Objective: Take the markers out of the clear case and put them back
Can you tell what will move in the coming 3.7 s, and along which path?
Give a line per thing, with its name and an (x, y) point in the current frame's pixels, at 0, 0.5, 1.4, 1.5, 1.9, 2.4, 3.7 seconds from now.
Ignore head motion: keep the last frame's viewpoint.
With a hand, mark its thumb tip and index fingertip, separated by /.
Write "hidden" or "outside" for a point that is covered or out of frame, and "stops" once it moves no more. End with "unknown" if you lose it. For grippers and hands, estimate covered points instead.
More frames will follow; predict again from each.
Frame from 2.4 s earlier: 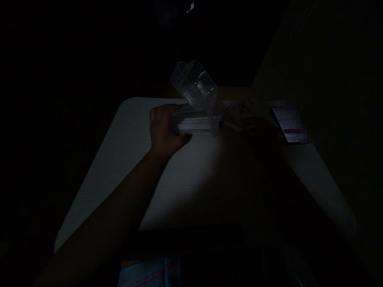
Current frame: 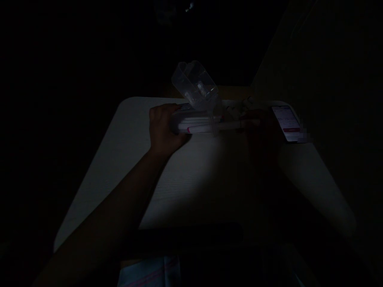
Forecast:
white marker with pink ends: (223, 126) (214, 130) (205, 130) (206, 130) (203, 130) (196, 130) (195, 130)
right hand: (248, 123)/(244, 114) (237, 128)/(233, 123) (226, 136)/(219, 122) (226, 138)/(220, 120) (217, 142)/(218, 113) (209, 151)/(216, 116) (228, 139)/(231, 119)

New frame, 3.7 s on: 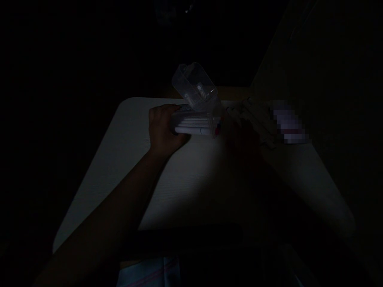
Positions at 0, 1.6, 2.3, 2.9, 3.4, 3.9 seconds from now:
white marker: hidden (235, 128) (236, 120) (267, 117) (261, 109) (228, 115)
right hand: (228, 140)/(231, 120) (233, 135)/(230, 126) (253, 118)/(256, 105) (319, 104)/(328, 90) (292, 108)/(307, 94) (250, 118)/(254, 109)

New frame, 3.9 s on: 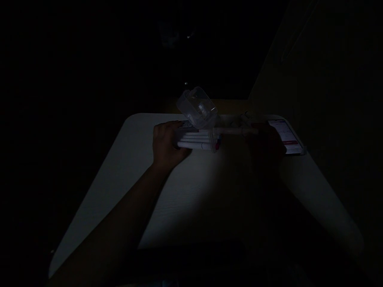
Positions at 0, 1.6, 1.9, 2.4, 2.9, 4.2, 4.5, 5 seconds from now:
white marker: hidden hidden hidden (233, 142) (233, 145) (234, 140) (224, 134) (259, 130)
right hand: (248, 135)/(252, 126) (228, 144)/(231, 133) (229, 145)/(232, 137) (230, 144)/(231, 136) (227, 148)/(229, 139) (236, 143)/(233, 136) (247, 135)/(246, 127) (302, 123)/(298, 114)

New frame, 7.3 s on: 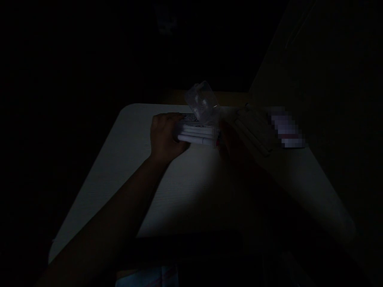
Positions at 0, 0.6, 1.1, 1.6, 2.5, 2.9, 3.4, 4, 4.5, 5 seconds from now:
white marker with green ends: hidden (234, 133) (234, 134) (235, 134) (235, 135) (239, 129) (260, 123) (230, 128) (217, 129) (209, 130)

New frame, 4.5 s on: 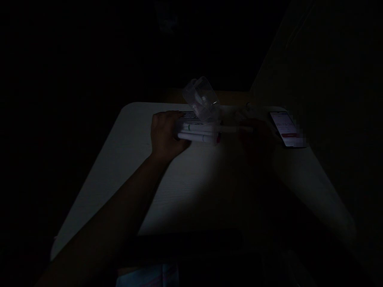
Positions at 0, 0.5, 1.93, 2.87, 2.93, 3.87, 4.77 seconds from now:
white marker with green ends: (217, 128) (209, 129) (198, 128) (198, 128) (198, 128) (198, 128) hidden
white marker with black lettering: hidden hidden hidden (234, 136) (234, 136) (254, 122) hidden
right hand: (241, 128)/(241, 124) (232, 135)/(229, 121) (236, 140)/(235, 124) (241, 140)/(236, 135) (241, 140)/(237, 134) (293, 118)/(313, 98) unknown

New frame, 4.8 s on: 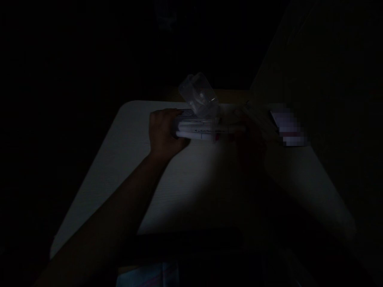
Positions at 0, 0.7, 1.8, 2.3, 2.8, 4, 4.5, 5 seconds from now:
white marker: hidden hidden hidden (246, 121) (240, 129) (254, 114) (223, 116) (202, 117)

